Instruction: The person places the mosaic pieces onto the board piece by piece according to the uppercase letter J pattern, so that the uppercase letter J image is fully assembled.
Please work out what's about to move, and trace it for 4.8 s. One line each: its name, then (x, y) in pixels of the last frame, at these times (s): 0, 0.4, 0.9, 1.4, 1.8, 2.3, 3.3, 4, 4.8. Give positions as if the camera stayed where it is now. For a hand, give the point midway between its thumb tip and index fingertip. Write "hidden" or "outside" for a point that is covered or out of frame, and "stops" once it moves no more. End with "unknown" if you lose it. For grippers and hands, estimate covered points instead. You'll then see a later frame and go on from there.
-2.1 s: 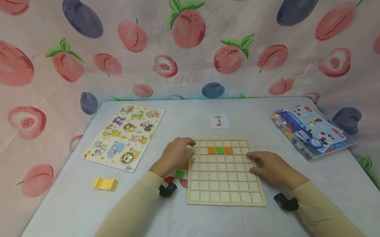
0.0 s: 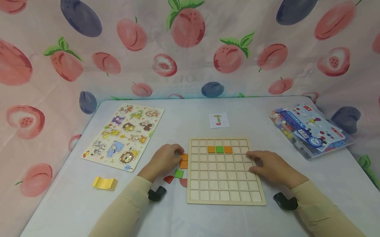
orange square mosaic tile: (184, 157) (184, 156) (184, 156) (184, 156) (183, 154) (185, 152) (197, 155) (208, 157) (217, 158)
left hand: (184, 156) (184, 155) (184, 156) (183, 156) (182, 153) (185, 151) (197, 154) (207, 154) (216, 155)

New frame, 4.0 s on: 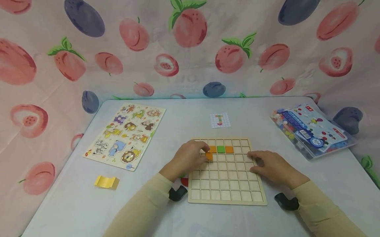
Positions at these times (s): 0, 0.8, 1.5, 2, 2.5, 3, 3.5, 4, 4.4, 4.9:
orange square mosaic tile: (209, 157) (218, 158) (220, 158) stops
left hand: (208, 154) (217, 155) (221, 156) stops

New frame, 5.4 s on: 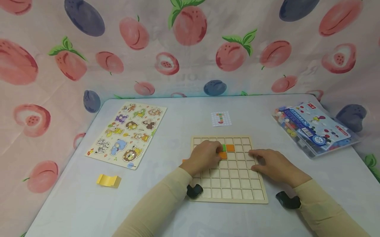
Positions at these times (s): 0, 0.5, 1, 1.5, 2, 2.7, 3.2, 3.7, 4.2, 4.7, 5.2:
left hand: (222, 154) (222, 154) (221, 154) (221, 154) (221, 154) (221, 154) (219, 149) (207, 151) (196, 154) (188, 157) (183, 160)

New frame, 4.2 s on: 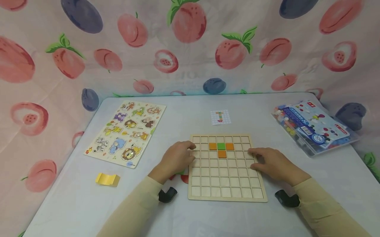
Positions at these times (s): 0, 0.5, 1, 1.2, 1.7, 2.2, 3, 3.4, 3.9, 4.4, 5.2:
green square mosaic tile: (182, 172) (182, 172) (182, 172) (182, 172) (182, 172) (180, 171) (180, 170) (180, 169) (180, 168) (180, 168) (179, 164)
left hand: (196, 153) (187, 156) (182, 159) (181, 160) (180, 164) (180, 167) (180, 167) (180, 168) (180, 168) (180, 168) (180, 164)

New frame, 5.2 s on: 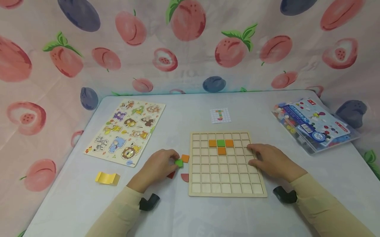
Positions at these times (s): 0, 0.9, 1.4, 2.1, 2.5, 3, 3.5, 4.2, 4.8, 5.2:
green square mosaic tile: (179, 163) (192, 156) (205, 155) (214, 159) (215, 159) (217, 157) (220, 158) stops
left hand: (180, 163) (193, 156) (205, 155) (215, 158) (216, 158) (217, 157) (220, 157) (222, 157) stops

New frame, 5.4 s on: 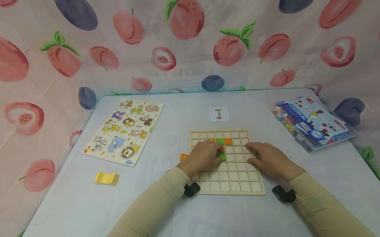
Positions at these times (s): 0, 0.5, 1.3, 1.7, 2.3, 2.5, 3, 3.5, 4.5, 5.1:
left hand: (222, 156) (222, 156) (222, 155) (223, 155) (223, 154) (222, 154) (215, 151) (204, 151) (185, 155) (183, 157)

